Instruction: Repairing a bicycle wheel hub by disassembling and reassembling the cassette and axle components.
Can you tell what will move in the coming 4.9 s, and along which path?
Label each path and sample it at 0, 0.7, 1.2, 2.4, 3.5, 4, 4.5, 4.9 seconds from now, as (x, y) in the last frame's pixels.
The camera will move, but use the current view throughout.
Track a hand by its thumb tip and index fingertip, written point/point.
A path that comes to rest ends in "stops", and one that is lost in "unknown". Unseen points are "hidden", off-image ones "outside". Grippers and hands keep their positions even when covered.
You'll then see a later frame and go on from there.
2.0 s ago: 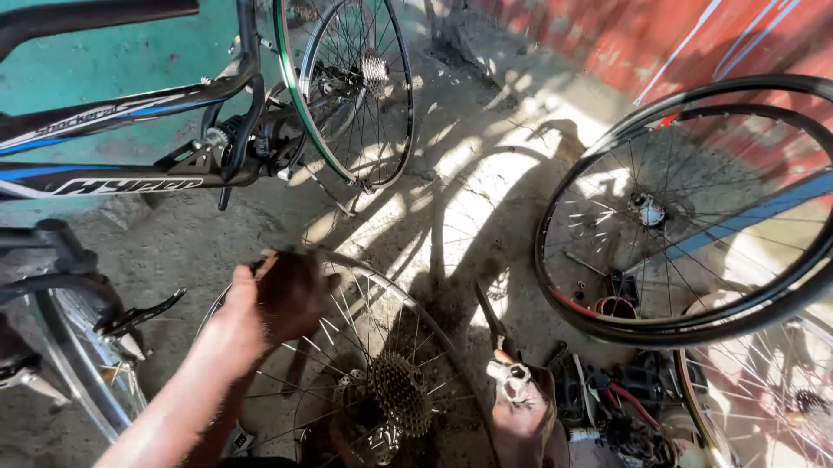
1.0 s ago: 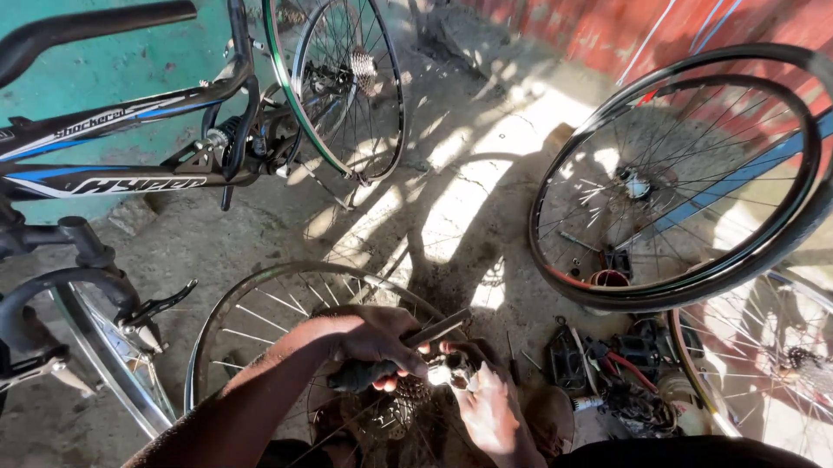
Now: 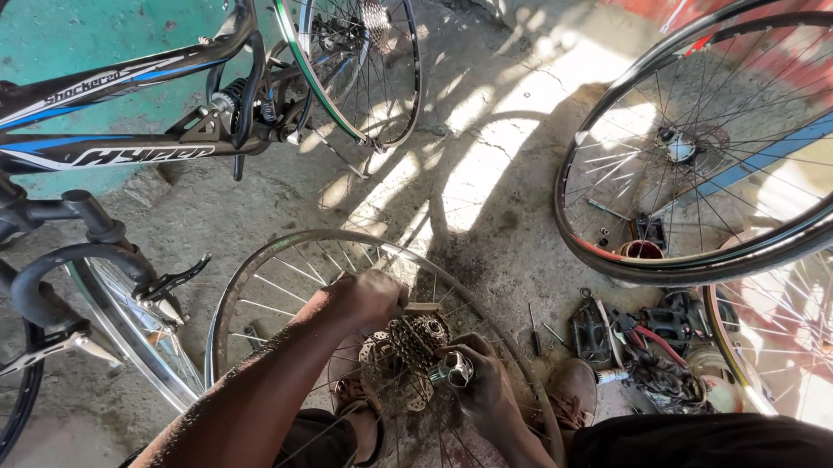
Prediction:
metal lockring wrench: (453, 371) (460, 359) (457, 362) (475, 343) (474, 314) (465, 315) (460, 324) (452, 340)
left hand: (375, 304)/(372, 299) (383, 323)/(381, 311) (353, 329)/(353, 320) (379, 325)/(371, 336) (374, 334)/(369, 313) (365, 311)/(360, 312) (365, 287)/(371, 275) (359, 279)/(358, 277)
right hand: (450, 375)/(432, 353) (456, 369)/(452, 353) (450, 359)/(456, 343) (470, 348)/(464, 345) (497, 354)/(489, 325) (491, 333)/(481, 316) (469, 318)/(473, 318) (469, 357)/(470, 335)

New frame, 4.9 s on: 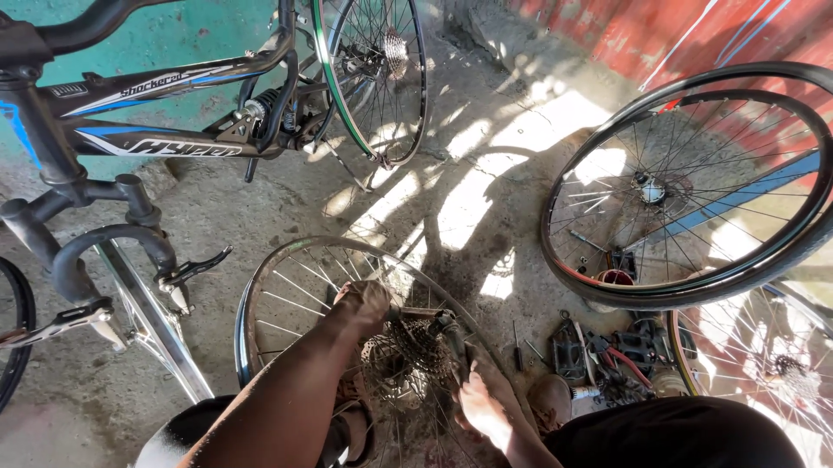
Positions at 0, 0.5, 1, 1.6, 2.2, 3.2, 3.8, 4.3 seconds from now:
metal lockring wrench: (454, 344) (469, 361) (464, 337) (466, 336) stops
left hand: (365, 284)/(366, 281) (367, 291)/(376, 286) (394, 279)/(387, 288) (381, 309)/(372, 285) (355, 277)/(382, 280) (392, 309)/(390, 303) (427, 273)/(403, 275) (412, 288)/(404, 305)
right hand: (470, 361)/(470, 341) (483, 350)/(476, 348) (476, 346)/(471, 321) (477, 350)/(475, 327) (502, 336)/(478, 347) (487, 320)/(484, 355) (495, 326)/(486, 346) (509, 317)/(494, 338)

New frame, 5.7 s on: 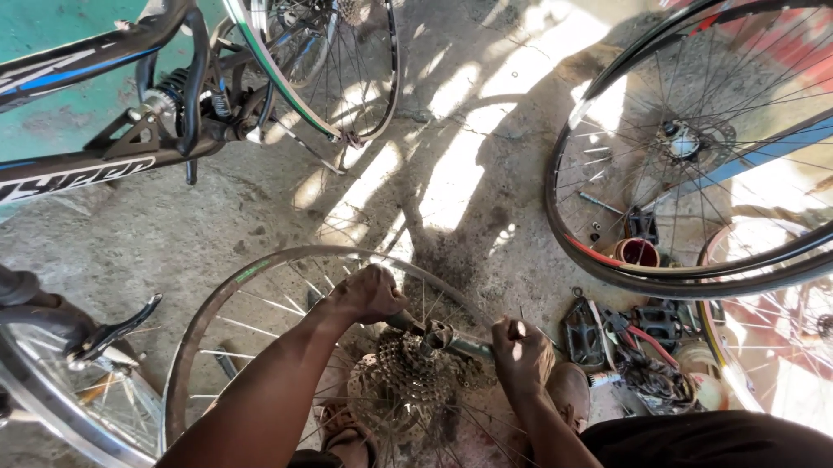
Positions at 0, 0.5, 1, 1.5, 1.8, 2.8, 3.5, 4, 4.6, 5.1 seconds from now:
bicycle wheel with bare grey rim: (364, 383) (364, 383) (364, 383) (364, 383) (364, 383) (364, 383) (364, 383) (364, 383) (351, 362) (371, 374)
chain whip with dark handle: (406, 322) (409, 324) (407, 323) (407, 319) (409, 319) (417, 320) (408, 319) (404, 320) (410, 311) (394, 310)
metal lockring wrench: (469, 347) (470, 345) (466, 346) (444, 345) (440, 344) (452, 355) (472, 342) (470, 340) (449, 328) (449, 328)
left hand: (412, 296)/(388, 294) (415, 299)/(389, 279) (402, 296)/(383, 279) (408, 295)/(387, 274) (404, 298)/(388, 274) (375, 286)/(399, 289) (408, 297)/(398, 286) (396, 296)/(386, 309) (401, 293)/(390, 301) (376, 280)/(347, 268)
right hand: (504, 319)/(512, 349) (499, 316)/(505, 347) (481, 318)/(503, 343) (449, 330)/(445, 337) (428, 333)/(428, 319) (460, 327)/(451, 302) (533, 306)/(502, 321) (520, 304)/(505, 316) (443, 243)/(439, 258) (377, 264)/(390, 268)

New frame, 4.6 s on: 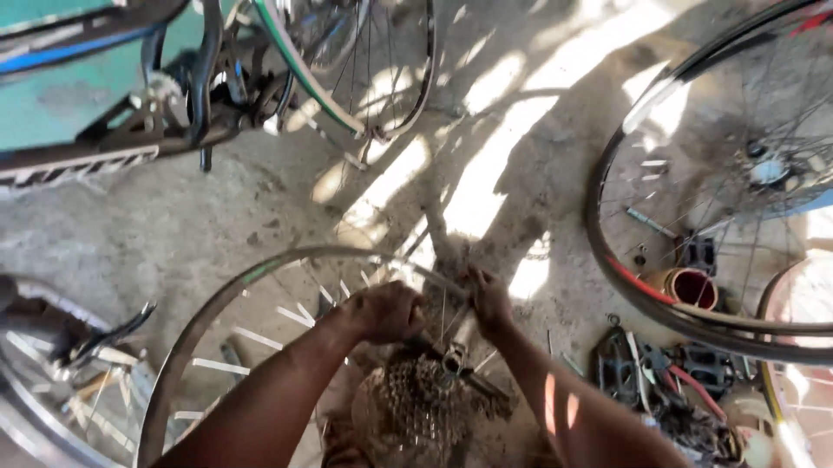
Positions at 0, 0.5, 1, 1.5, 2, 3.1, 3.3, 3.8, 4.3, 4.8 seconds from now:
bicycle wheel with bare grey rim: (358, 396) (377, 419) (353, 465) outside outside (374, 444) (367, 456) (361, 464) (359, 467) (368, 457)
silver cassette: (420, 396) (438, 403) (421, 425) outside (391, 434) (428, 392) (422, 400) (419, 409) (412, 402) (420, 400)
chain whip with dark handle: (427, 346) (410, 341) (393, 355) (389, 326) (409, 339) (421, 325) (419, 324) (397, 363) (397, 380) (401, 360)
metal lockring wrench: (476, 380) (476, 380) (471, 400) (466, 422) (461, 444) (481, 376) (426, 310) (429, 362) (433, 420) (461, 451)
left hand: (419, 325)/(406, 331) (393, 305)/(362, 288) (373, 364)/(370, 340) (324, 360)/(361, 342) (346, 330)/(355, 332) (385, 323)/(370, 318) (370, 321)/(360, 316) (297, 297)/(308, 279) (384, 374)/(389, 371) (366, 361)/(376, 331)
right hand: (470, 271)/(464, 286) (395, 287)/(410, 291) (384, 315)/(393, 306) (366, 360)/(359, 353) (461, 399)/(471, 347) (455, 334)/(465, 327) (451, 354)/(460, 336) (446, 374)/(437, 361) (473, 370)/(484, 366) (463, 406)/(482, 367)

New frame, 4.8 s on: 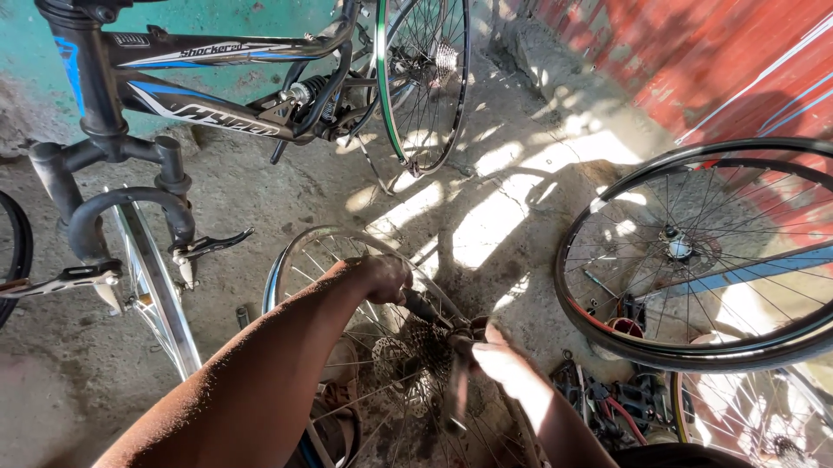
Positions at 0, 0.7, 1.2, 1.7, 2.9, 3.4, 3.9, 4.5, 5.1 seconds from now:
chain whip with dark handle: (424, 309) (426, 310) (427, 313) (443, 312) (447, 317) (460, 320) (451, 321) (450, 316) (458, 319)
metal lockring wrench: (458, 383) (454, 319) (472, 326) (516, 312) (531, 316) stops
left hand: (401, 303)/(408, 288) (393, 308)/(390, 293) (401, 307)/(403, 296) (398, 304)/(405, 275) (433, 322)/(415, 306) (424, 331)/(420, 315) (417, 329)/(414, 315) (424, 319)/(404, 307) (423, 316)/(431, 326)
right hand: (463, 352)/(478, 332) (461, 331)/(462, 316) (482, 330)/(486, 322) (528, 340)/(524, 340) (437, 316)/(439, 324) (468, 330)/(471, 327) (473, 342)/(464, 337) (459, 360)/(449, 358) (465, 355)/(457, 358)

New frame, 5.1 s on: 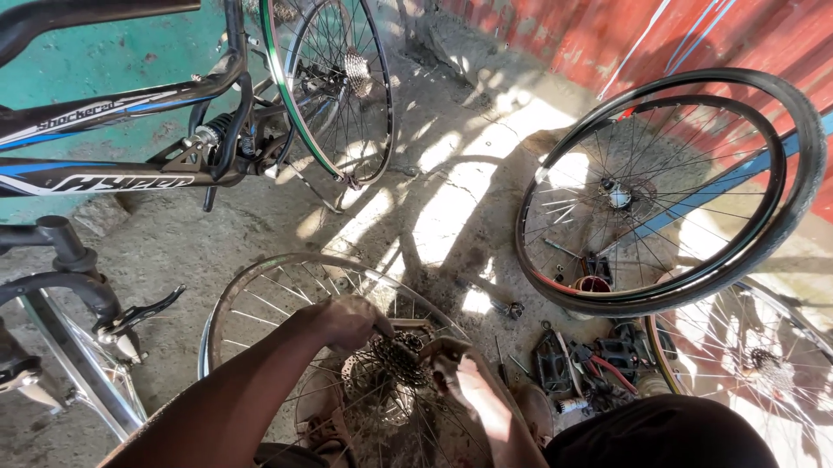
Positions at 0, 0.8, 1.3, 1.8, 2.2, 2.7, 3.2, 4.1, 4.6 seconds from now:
bicycle wheel with bare grey rim: (362, 380) (362, 379) (358, 373) (389, 263) (464, 142) (462, 126) (443, 138) (442, 155) (455, 172)
silver cassette: (405, 358) (404, 364) (402, 362) (433, 247) (472, 175) (471, 163) (467, 165) (466, 156) (458, 171)
chain whip with dark handle: (407, 324) (529, 339) (554, 328) hidden hidden hidden hidden hidden hidden
small dark sprocket stack: hidden hidden hidden hidden (418, 186) (429, 174) (432, 178) (447, 195) (439, 199)
left hand: (377, 329)/(390, 336) (384, 351)/(377, 325) (394, 346)/(365, 355) (390, 263)/(364, 250) (466, 192)/(412, 171) (473, 172)/(418, 148) (469, 171)/(424, 184) (427, 171)/(417, 170) (413, 192)/(415, 182)
right hand: (435, 355)/(428, 360) (537, 333)/(543, 340) (435, 350)/(434, 356) (442, 290)/(472, 253) (475, 252)/(550, 168) (478, 228)/(538, 150) (489, 205)/(516, 129) (445, 234)/(496, 131) (443, 238)/(476, 157)

